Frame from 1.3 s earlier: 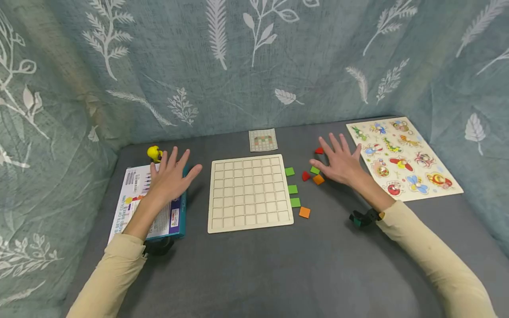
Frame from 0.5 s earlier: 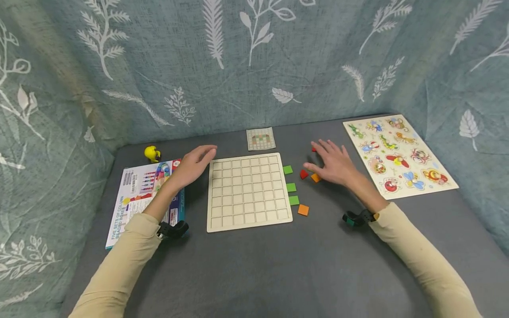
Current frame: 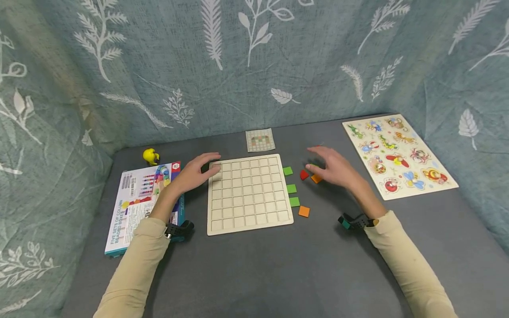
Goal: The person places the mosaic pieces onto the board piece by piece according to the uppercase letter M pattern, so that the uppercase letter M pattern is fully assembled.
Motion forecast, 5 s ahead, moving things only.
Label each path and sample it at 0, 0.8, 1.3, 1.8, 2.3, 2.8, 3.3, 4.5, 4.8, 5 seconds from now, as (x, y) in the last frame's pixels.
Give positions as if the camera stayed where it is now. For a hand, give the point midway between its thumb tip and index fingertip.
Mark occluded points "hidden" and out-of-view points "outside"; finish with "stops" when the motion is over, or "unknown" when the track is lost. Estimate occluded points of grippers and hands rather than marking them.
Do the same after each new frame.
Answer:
left hand: (212, 162) (216, 177) (214, 180) (215, 182) (215, 182) (216, 188) stops
right hand: (296, 159) (303, 168) (306, 170) (305, 170) (315, 170) (309, 177) (305, 178) (293, 182) stops

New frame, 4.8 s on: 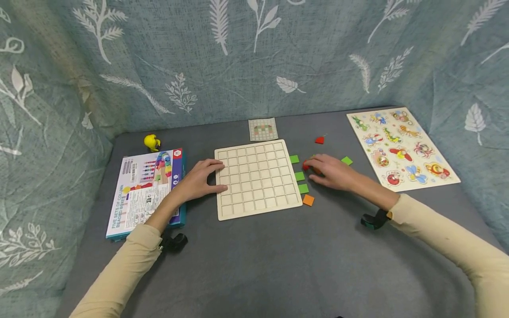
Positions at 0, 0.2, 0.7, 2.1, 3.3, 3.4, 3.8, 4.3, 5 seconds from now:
right hand: (294, 172) (294, 170) (294, 168) (295, 169) (294, 166) (294, 165) (292, 164) (290, 164) (286, 164)

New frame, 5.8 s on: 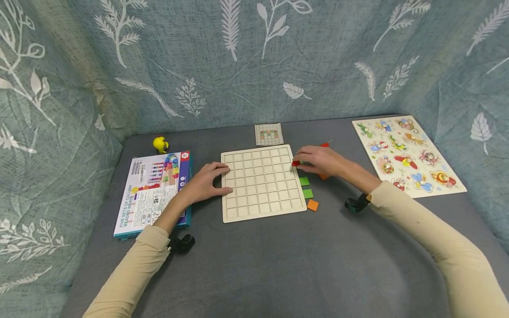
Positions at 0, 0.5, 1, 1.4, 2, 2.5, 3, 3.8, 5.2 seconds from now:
red quarter-circle tile: (296, 163) (292, 162) (289, 164) (285, 166) (276, 166) (274, 168) (268, 170) (257, 173) (241, 175)
right hand: (285, 167) (280, 165) (277, 166) (273, 168) (266, 168) (263, 169) (259, 171) (247, 175) (233, 175)

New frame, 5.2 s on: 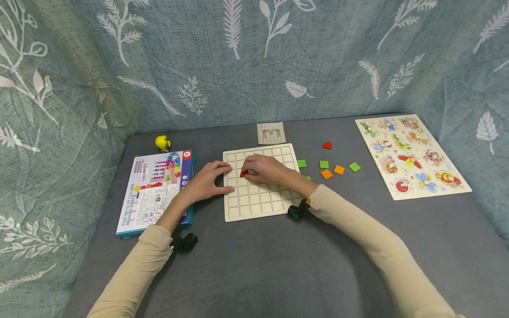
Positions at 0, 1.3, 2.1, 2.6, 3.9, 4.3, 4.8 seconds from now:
right hand: (235, 175) (244, 160) (271, 151) (284, 158) (289, 165) (288, 165) (290, 161)

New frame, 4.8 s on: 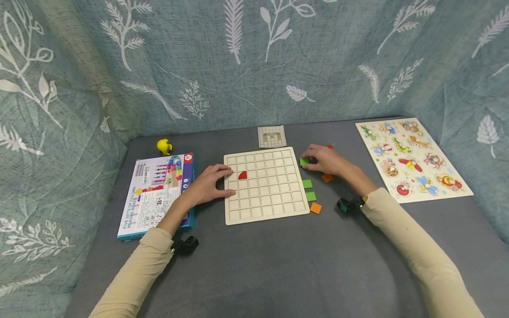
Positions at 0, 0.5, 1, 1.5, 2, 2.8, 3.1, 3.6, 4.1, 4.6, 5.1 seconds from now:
green square tile: (304, 163) (301, 160) (295, 162) (288, 163) (280, 166) (270, 170) (263, 172) (255, 172) stops
right hand: (290, 164) (286, 163) (282, 164) (275, 165) (268, 168) (258, 172) (252, 174) (243, 175) (240, 176) stops

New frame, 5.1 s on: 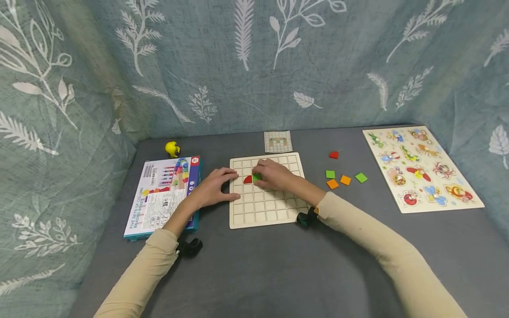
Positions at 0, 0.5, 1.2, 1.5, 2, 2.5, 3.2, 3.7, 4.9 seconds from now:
right hand: (245, 179) (245, 180) (259, 176) (298, 180) (325, 189) (327, 191) (329, 188) (329, 186) (324, 181)

